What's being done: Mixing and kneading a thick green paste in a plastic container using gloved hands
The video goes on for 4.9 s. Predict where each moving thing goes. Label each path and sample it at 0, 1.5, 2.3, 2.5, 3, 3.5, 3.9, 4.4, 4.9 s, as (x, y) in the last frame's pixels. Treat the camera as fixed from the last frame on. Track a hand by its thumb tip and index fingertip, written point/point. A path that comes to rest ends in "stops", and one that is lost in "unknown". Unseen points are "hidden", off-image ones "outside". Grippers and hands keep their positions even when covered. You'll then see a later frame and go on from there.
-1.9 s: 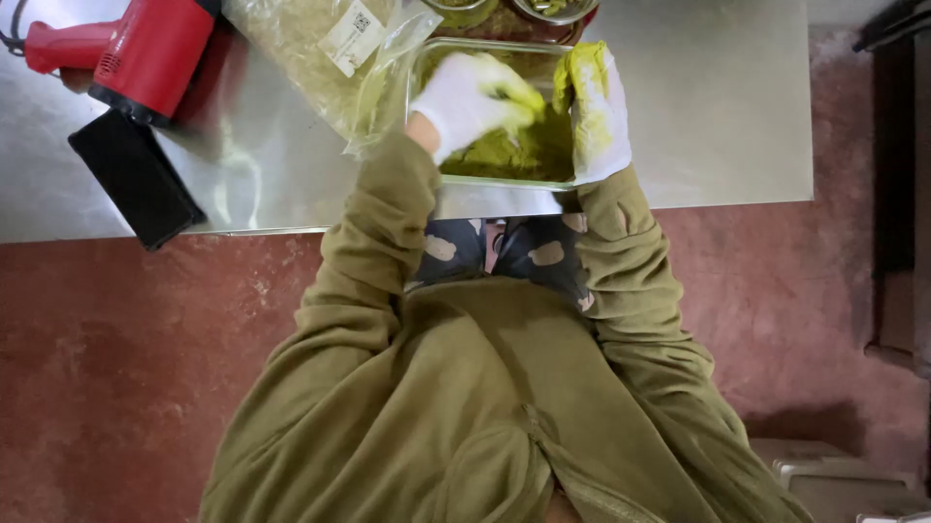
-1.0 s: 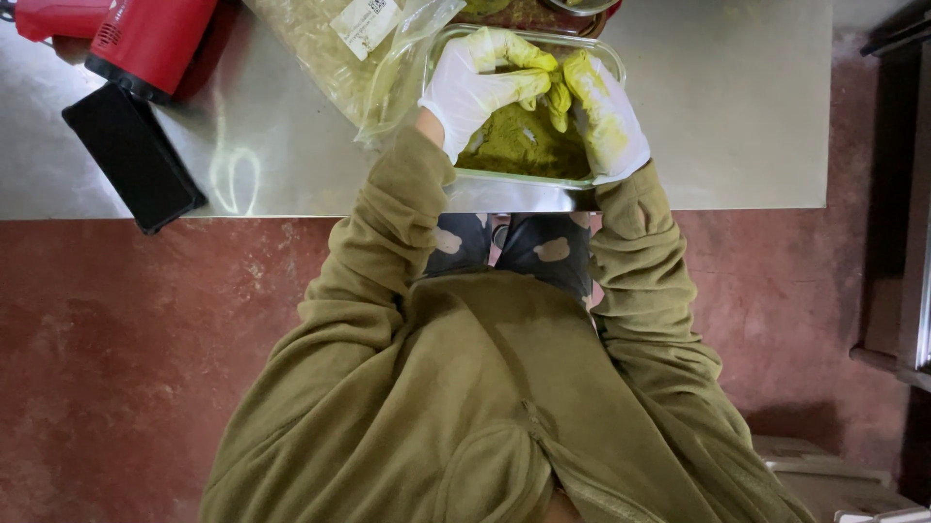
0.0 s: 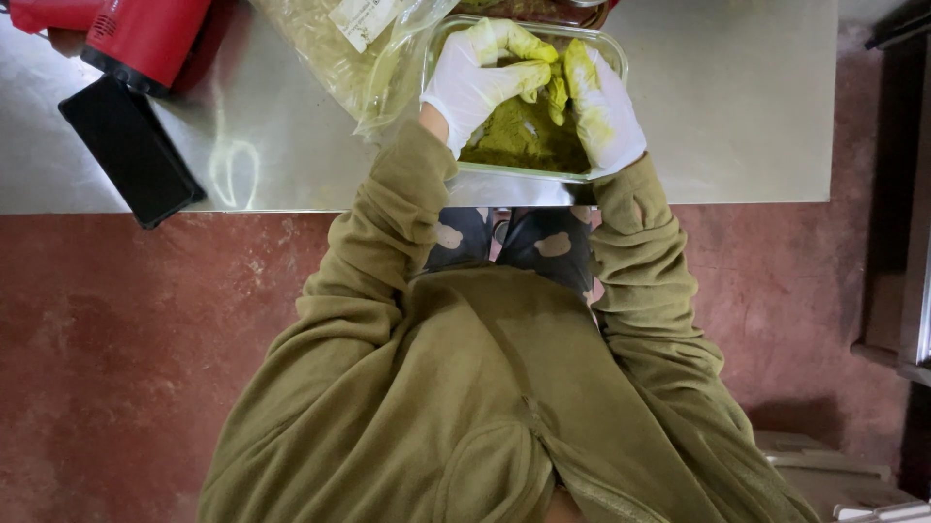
small capsule: (559, 65) (559, 69) (554, 68) (560, 66) (562, 65) (562, 72) (568, 77) (571, 86) (567, 85)
left hand: (549, 73)/(548, 54) (549, 75)/(546, 59) (548, 73)/(539, 56) (555, 75)/(551, 53) (548, 73)/(548, 58) (548, 77)/(544, 70) (544, 84)/(555, 66) (562, 96)/(548, 82) (564, 97)/(544, 87)
right hand: (574, 49)/(557, 81) (570, 60)/(559, 40) (564, 60)/(553, 68) (576, 52)/(554, 43) (581, 57)/(570, 30) (577, 59)/(561, 33) (580, 62)/(562, 41) (578, 62)/(554, 75) (571, 66)/(553, 65)

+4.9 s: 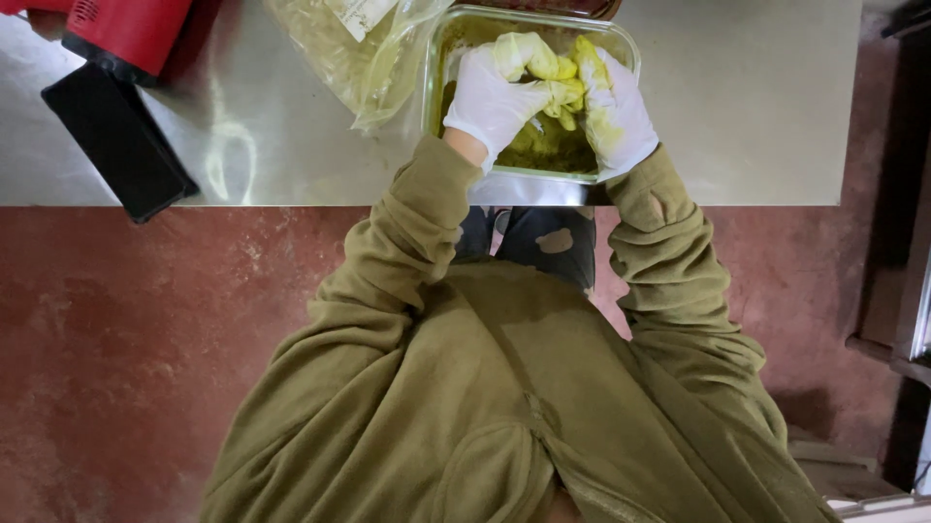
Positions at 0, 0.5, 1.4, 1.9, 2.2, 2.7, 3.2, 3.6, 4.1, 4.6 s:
small capsule: (576, 78) (590, 41) (565, 70) hidden hidden hidden hidden hidden (534, 64) hidden
left hand: (573, 92)/(552, 81) (564, 68)/(579, 16) (561, 72)/(567, 29) (548, 94)/(560, 52) (549, 86)/(560, 61) (556, 73)/(575, 53) (547, 84)/(565, 49) (551, 79)/(572, 53) (541, 70)/(560, 33) (564, 26)/outside
right hand: (581, 59)/(562, 57) (605, 39)/(574, 19) (573, 67)/(563, 36) (547, 93)/(540, 72) (548, 96)/(545, 71) (555, 88)/(555, 73) (547, 85)/(553, 68) (554, 84)/(558, 66) (533, 108)/(547, 71) (513, 100)/(542, 104)

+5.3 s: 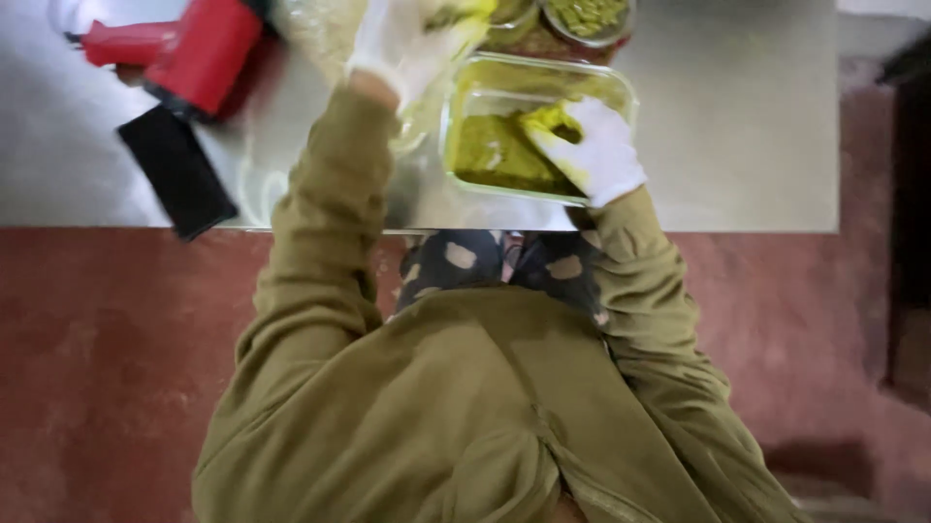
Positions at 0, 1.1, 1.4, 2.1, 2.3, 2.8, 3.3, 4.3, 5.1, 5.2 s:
plastic bag of empty capsules: (329, 36) (367, 21) (371, 17) (369, 22) (383, 35) stops
left hand: (485, 30)/(485, 6) (429, 64)/(432, 78) (438, 67)/(438, 78) (432, 71)/(441, 59) (471, 82)/(481, 56) (569, 103)/(578, 77) (573, 110)/(567, 87) (562, 99)/(556, 78) (560, 104)/(572, 85) (558, 101)/(567, 91)
right hand: (529, 127)/(538, 125) (543, 89)/(556, 120) (588, 79)/(562, 97) (579, 87)/(564, 102) (553, 103)/(549, 106) (572, 87)/(572, 92) (575, 101)/(581, 86) (566, 101)/(559, 99) (578, 95)/(560, 82) (577, 99)/(564, 79)

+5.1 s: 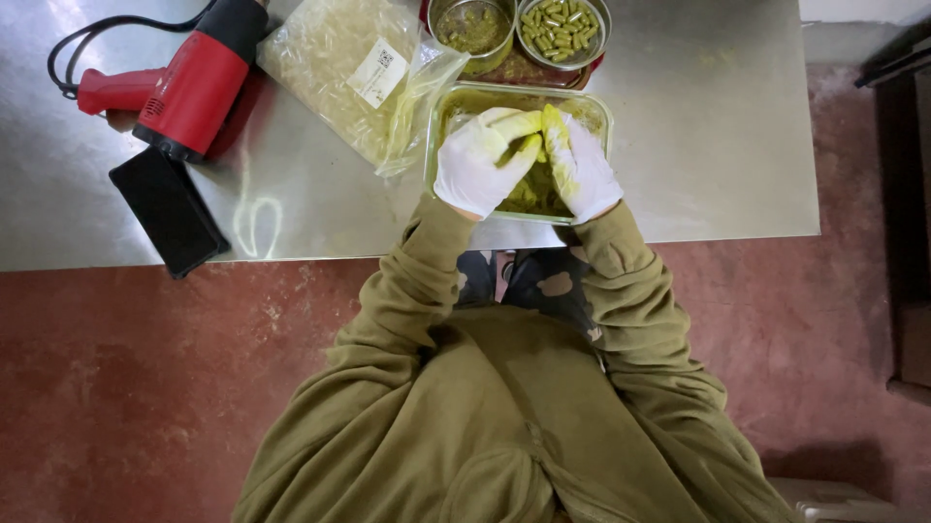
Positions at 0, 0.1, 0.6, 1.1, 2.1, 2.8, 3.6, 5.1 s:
small capsule: (543, 132) (541, 132) (562, 126) hidden hidden hidden hidden hidden
left hand: (534, 135)/(544, 116) (532, 132)/(539, 122) (549, 124)/(560, 111) (503, 161)/(516, 165) (542, 194)/(550, 195) (554, 182)/(548, 178) (561, 197)/(562, 180) (552, 150)/(555, 128)
right hand: (552, 124)/(535, 112) (552, 128)/(539, 109) (577, 116)/(556, 106) (587, 109)/(570, 93) (601, 99)/(582, 115) (602, 106)/(583, 95) (618, 99)/(591, 118) (614, 94)/(586, 128)

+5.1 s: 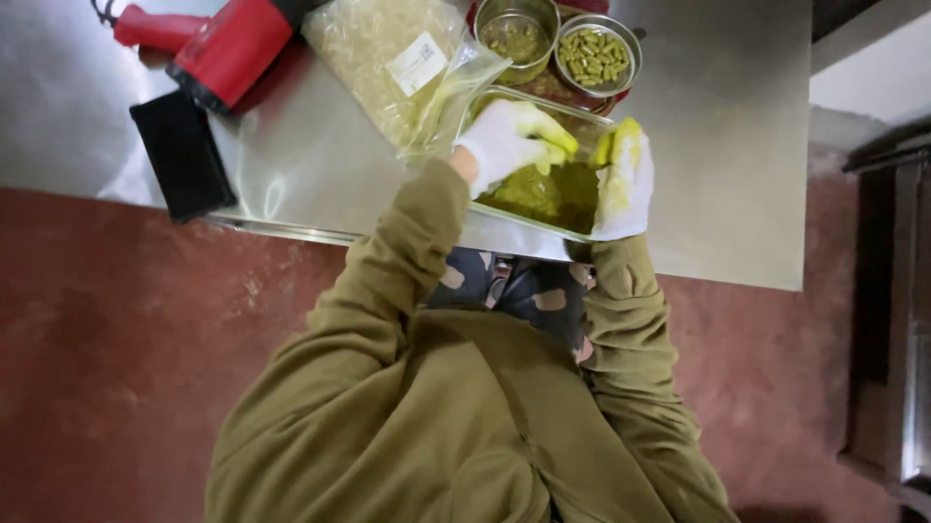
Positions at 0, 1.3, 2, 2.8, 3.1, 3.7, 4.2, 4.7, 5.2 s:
left hand: (563, 170)/(569, 149) (562, 158)/(562, 144) (555, 156)/(552, 145) (560, 157)/(558, 143) (564, 161)/(560, 148) (557, 163)/(560, 151) (561, 146)/(569, 126) (571, 160)/(577, 96) (555, 153)/(574, 118)
right hand: (630, 127)/(598, 154) (591, 148)/(577, 133) (576, 158)/(576, 134) (584, 145)/(573, 133) (588, 147)/(571, 135) (581, 151)/(570, 136) (592, 138)/(572, 123) (595, 146)/(597, 127) (572, 154)/(568, 127)

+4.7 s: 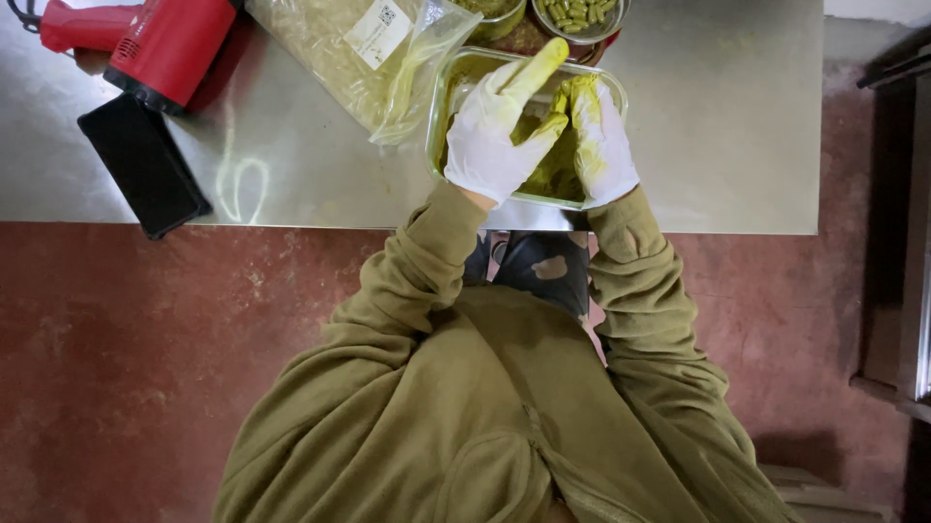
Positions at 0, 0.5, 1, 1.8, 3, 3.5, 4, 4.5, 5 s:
small capsule: (569, 102) (554, 110) hidden hidden hidden hidden (558, 105) (549, 105) (545, 101)
left hand: (559, 121)/(559, 47) (542, 114)/(558, 73) (542, 117)/(553, 94) (552, 118)/(566, 89) (521, 109)/(525, 110) (527, 102)/(548, 82) (553, 119)/(555, 70) (544, 115)/(551, 79) (528, 101)/(540, 84)
right hand: (586, 98)/(587, 75) (560, 113)/(553, 82) (549, 122)/(551, 110) (547, 119)/(544, 97) (532, 128)/(548, 114) (538, 119)/(546, 104) (564, 97)/(558, 78) (562, 105)/(551, 91) (558, 110)/(545, 99)

